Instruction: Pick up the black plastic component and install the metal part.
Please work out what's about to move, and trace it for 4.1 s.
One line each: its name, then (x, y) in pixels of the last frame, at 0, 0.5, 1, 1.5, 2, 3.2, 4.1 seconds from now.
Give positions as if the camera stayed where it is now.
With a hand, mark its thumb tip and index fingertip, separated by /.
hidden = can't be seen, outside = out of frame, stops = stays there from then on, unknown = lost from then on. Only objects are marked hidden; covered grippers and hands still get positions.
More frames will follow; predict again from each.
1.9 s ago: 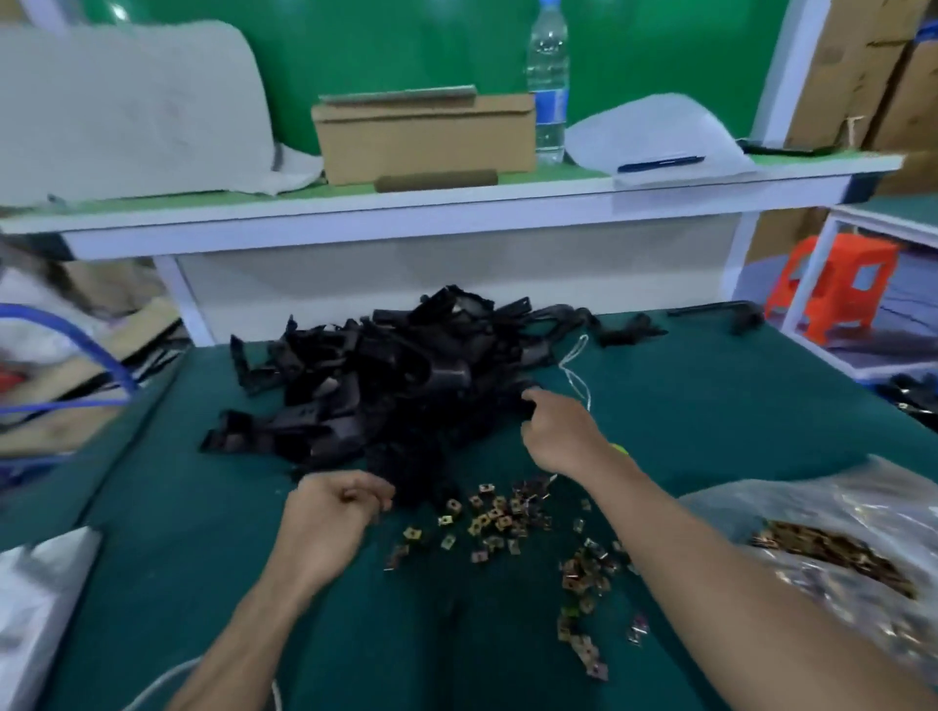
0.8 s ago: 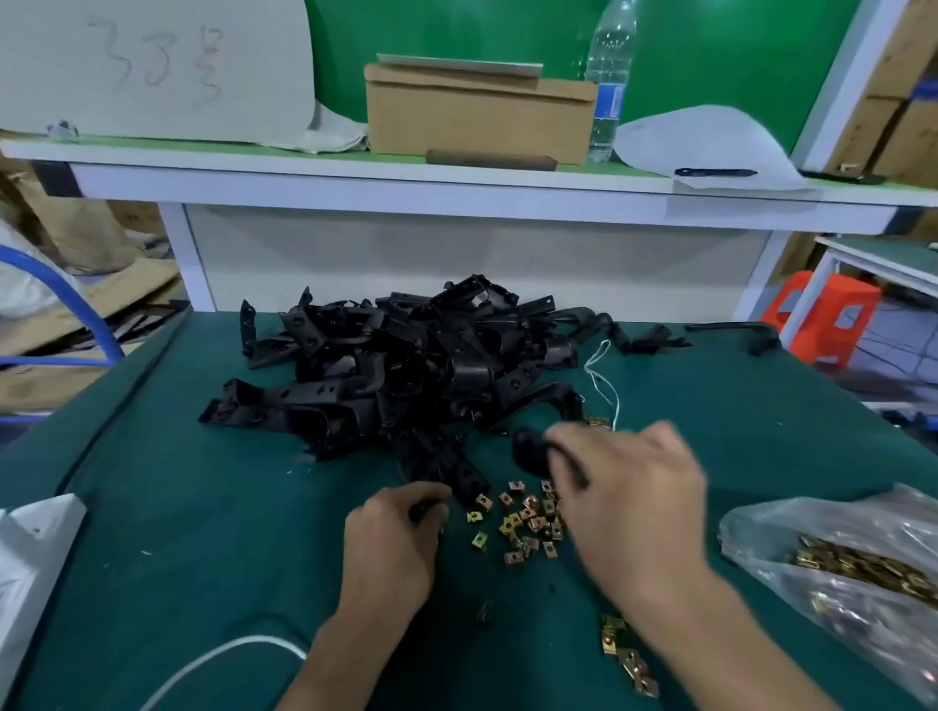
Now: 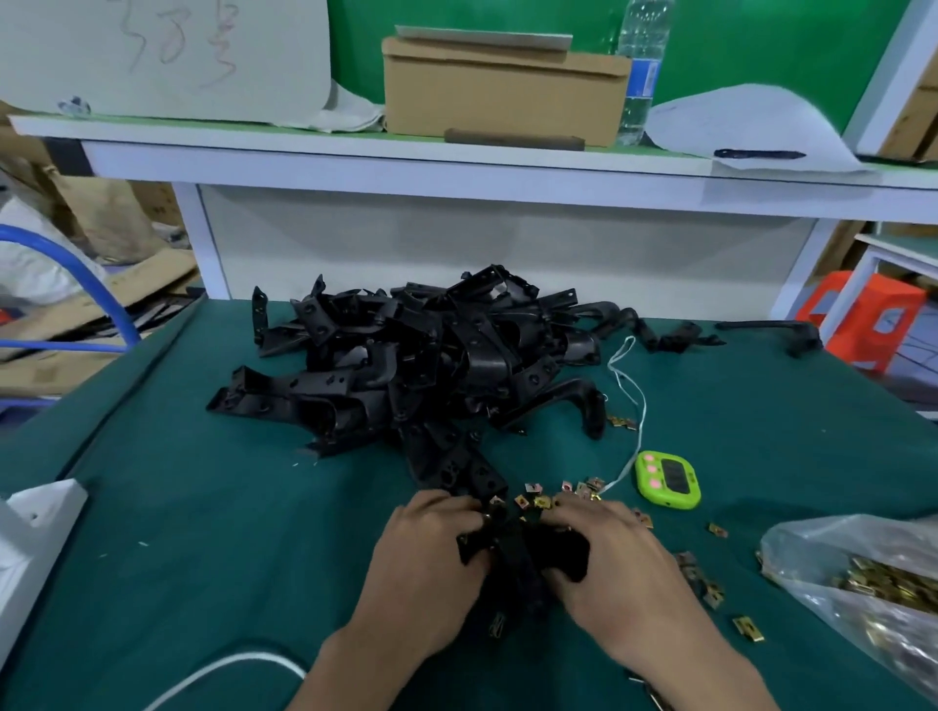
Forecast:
black plastic bracket: (531, 548) (573, 526) (577, 525) (570, 533) (560, 531) stops
left hand: (488, 548)/(505, 531) (471, 530)/(485, 519) (493, 536)/(502, 533) (464, 502)/(492, 492) (451, 487)/(487, 493) (519, 525)/(531, 546) (523, 535)/(518, 514)
right hand: (541, 564)/(532, 508) (582, 548)/(588, 478) (583, 552)/(585, 499) (576, 559)/(577, 501) (560, 557)/(560, 499) (561, 569)/(557, 510) (554, 571)/(552, 510)

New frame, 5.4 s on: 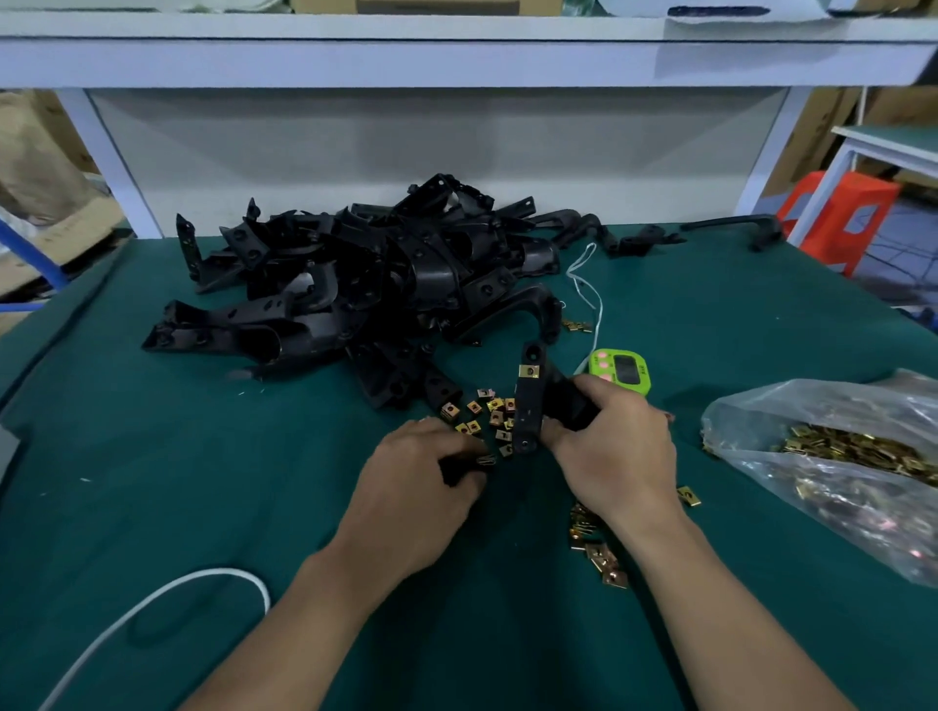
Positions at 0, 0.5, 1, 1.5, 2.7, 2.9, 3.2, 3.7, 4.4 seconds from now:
black plastic bracket: (553, 399) (565, 409) (529, 437) (547, 423) (539, 426) (536, 428) (533, 428) (532, 433) (521, 450)
small brass clip nut: (529, 371) (546, 376) (505, 410) (528, 409) (520, 409) (515, 414) (511, 415) (510, 421) (500, 442)
small brass clip nut: hidden hidden hidden hidden (484, 444) (486, 451) (499, 466) (502, 472) (498, 497)
left hand: (482, 472)/(495, 455) (474, 448)/(490, 431) (447, 422)/(462, 424) (481, 440)/(482, 419) (475, 448)/(501, 432) (479, 450)/(506, 429) (491, 469)/(503, 403) (495, 475)/(486, 394) (494, 499)/(500, 408)
right hand: (542, 419)/(555, 400) (559, 436)/(570, 420) (533, 464)/(512, 427) (544, 437)/(534, 390) (541, 440)/(534, 392) (537, 438)/(532, 389) (541, 439)/(532, 388) (548, 446)/(536, 405) (542, 457)/(544, 439)

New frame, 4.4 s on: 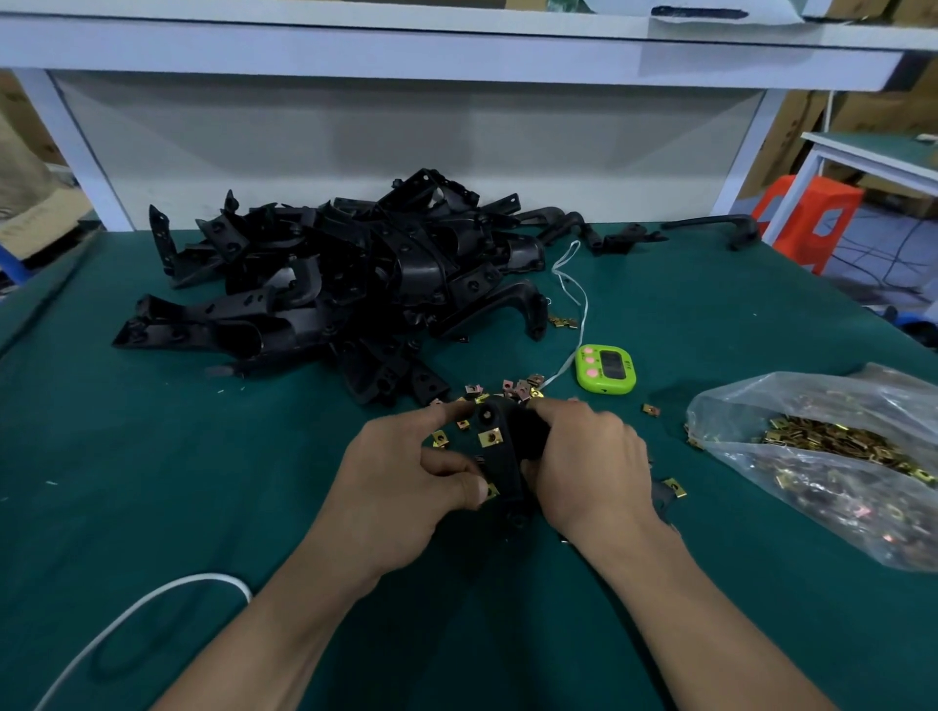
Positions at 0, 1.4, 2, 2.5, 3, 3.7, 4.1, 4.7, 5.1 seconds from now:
black plastic bracket: (511, 444) (522, 420) (521, 427) (519, 431) (508, 423) (514, 416) (517, 417) (656, 454) outside
small brass clip nut: (490, 437) (503, 406) (500, 409) (496, 419) (488, 406) (494, 405) (494, 404) (596, 392) outside
small brass clip nut: (490, 491) (493, 459) (496, 463) (506, 473) (490, 458) (496, 455) (496, 452) hidden hidden
left hand: (486, 493)/(490, 402) (494, 483)/(505, 416) (493, 475)/(496, 448) (506, 476)/(501, 438) (484, 457)/(473, 432) (526, 462)/(536, 461) (516, 455)/(515, 490) (623, 419)/(619, 436) outside
right hand: (531, 451)/(533, 434) (546, 438)/(537, 417) (548, 436)/(531, 408) (565, 440)/(549, 422) (541, 440)/(537, 432) (556, 432)/(548, 431) (544, 434)/(544, 424) (668, 539)/(642, 454) outside

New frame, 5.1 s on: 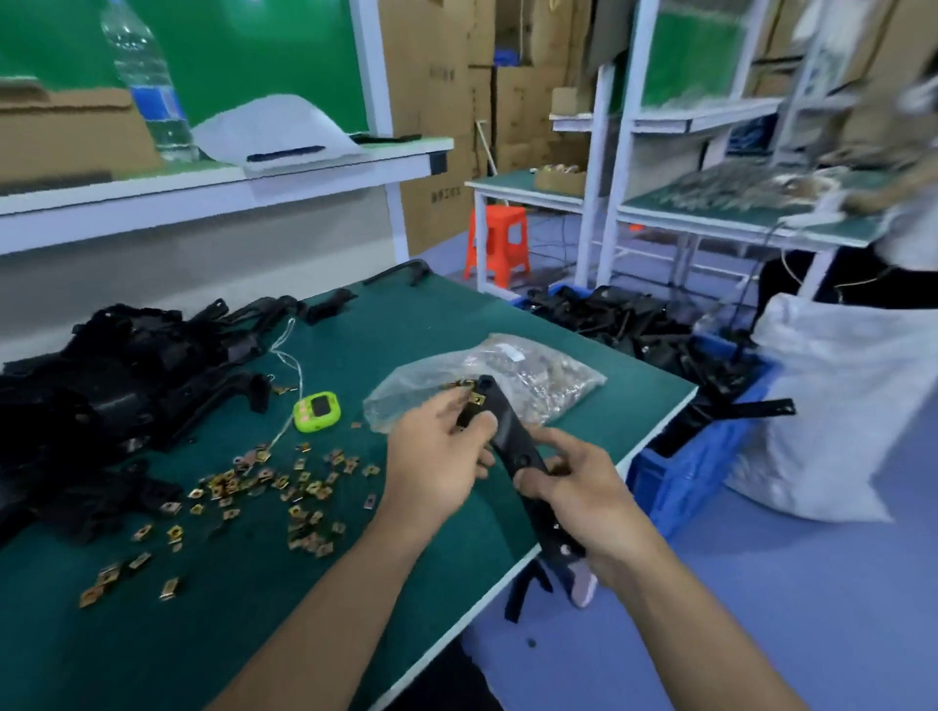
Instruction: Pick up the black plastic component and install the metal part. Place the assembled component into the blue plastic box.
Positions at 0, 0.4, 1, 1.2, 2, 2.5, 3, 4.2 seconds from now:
black plastic bracket: (509, 437) (634, 307) hidden hidden hidden hidden hidden hidden
black plastic bracket: hidden hidden hidden hidden (213, 386) (242, 369) (138, 447) (241, 451)
left hand: (484, 421)/(490, 401) (617, 300)/(605, 305) (452, 332)/(468, 316) (348, 349)/(362, 340) (196, 489)/(202, 473) (206, 493)/(195, 468) (103, 468)/(131, 487) (183, 501)/(186, 483)
right hand: (511, 481)/(506, 439) (646, 310)/(645, 316) (544, 354)/(534, 352) (455, 339)/(448, 348) (242, 406)/(230, 369) (192, 390)/(190, 387) (188, 430)/(188, 389) (244, 466)/(254, 450)

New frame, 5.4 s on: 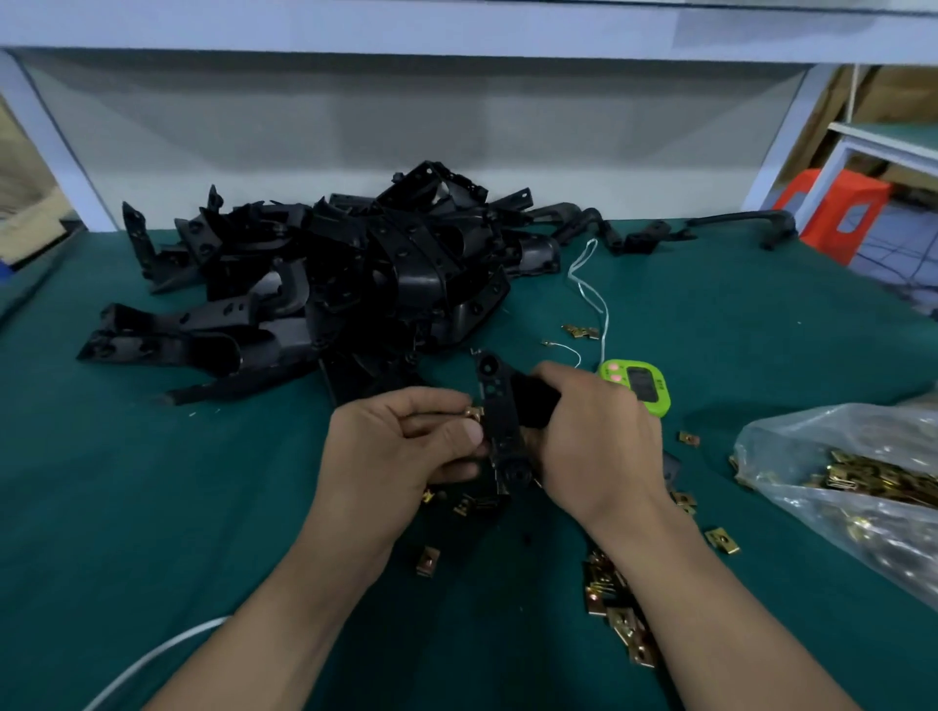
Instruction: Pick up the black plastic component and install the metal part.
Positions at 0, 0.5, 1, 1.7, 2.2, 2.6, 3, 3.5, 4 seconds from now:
black plastic bracket: (516, 409) (510, 412) (510, 417) (502, 426) (532, 401) (532, 401) (532, 400) (525, 404) (531, 397)
small brass clip nut: (475, 415) (475, 417) (480, 429) (481, 421) (511, 383) (511, 379) (511, 377) (501, 380) (509, 376)
left hand: (482, 426)/(477, 407) (478, 424)/(485, 396) (477, 434)/(475, 398) (469, 426)/(462, 384) (462, 472)/(476, 447) (475, 495)/(483, 473) (467, 444)/(481, 452) (463, 427)/(484, 410) (488, 431)/(504, 441)
right hand: (549, 420)/(538, 404) (539, 425)/(535, 414) (555, 428)/(543, 417) (548, 431)/(530, 423) (544, 416)/(549, 397) (549, 417)/(540, 393) (544, 421)/(535, 393) (536, 424)/(529, 398) (548, 411)/(541, 387)

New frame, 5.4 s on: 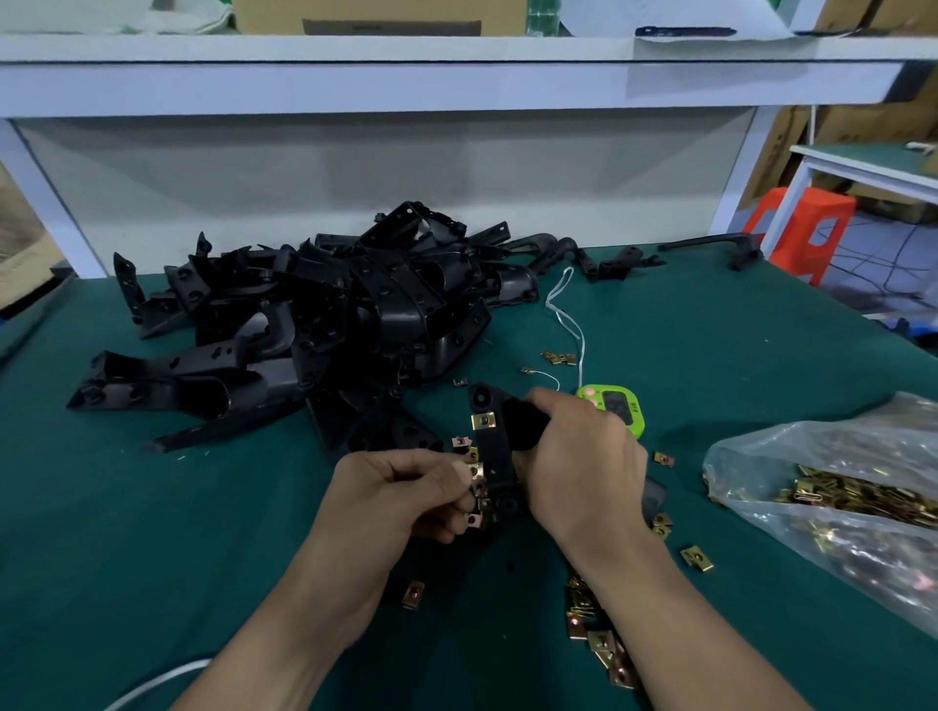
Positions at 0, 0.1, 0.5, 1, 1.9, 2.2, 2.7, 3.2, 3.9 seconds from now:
black plastic bracket: (506, 432) (504, 432) (498, 433) (485, 446) (500, 441) (515, 437) (723, 395) outside hidden
small brass clip nut: (484, 421) (482, 421) (476, 424) (459, 448) (473, 437) (492, 430) (702, 347) outside hidden
small brass clip nut: (476, 472) (473, 472) (479, 484) (474, 504) (495, 489) (502, 484) (671, 414) hidden hidden
left hand: (466, 469)/(475, 475) (467, 470)/(472, 476) (469, 482)/(480, 492) (467, 505)/(474, 520) (501, 481)/(512, 431) (486, 496)/(513, 417) (728, 440)/(737, 321) outside outside
right hand: (534, 443)/(531, 432) (530, 443)/(530, 431) (539, 445)/(535, 433) (546, 447)/(521, 437) (550, 451)/(543, 448) (561, 453)/(552, 442) (720, 442)/(727, 438) outside outside

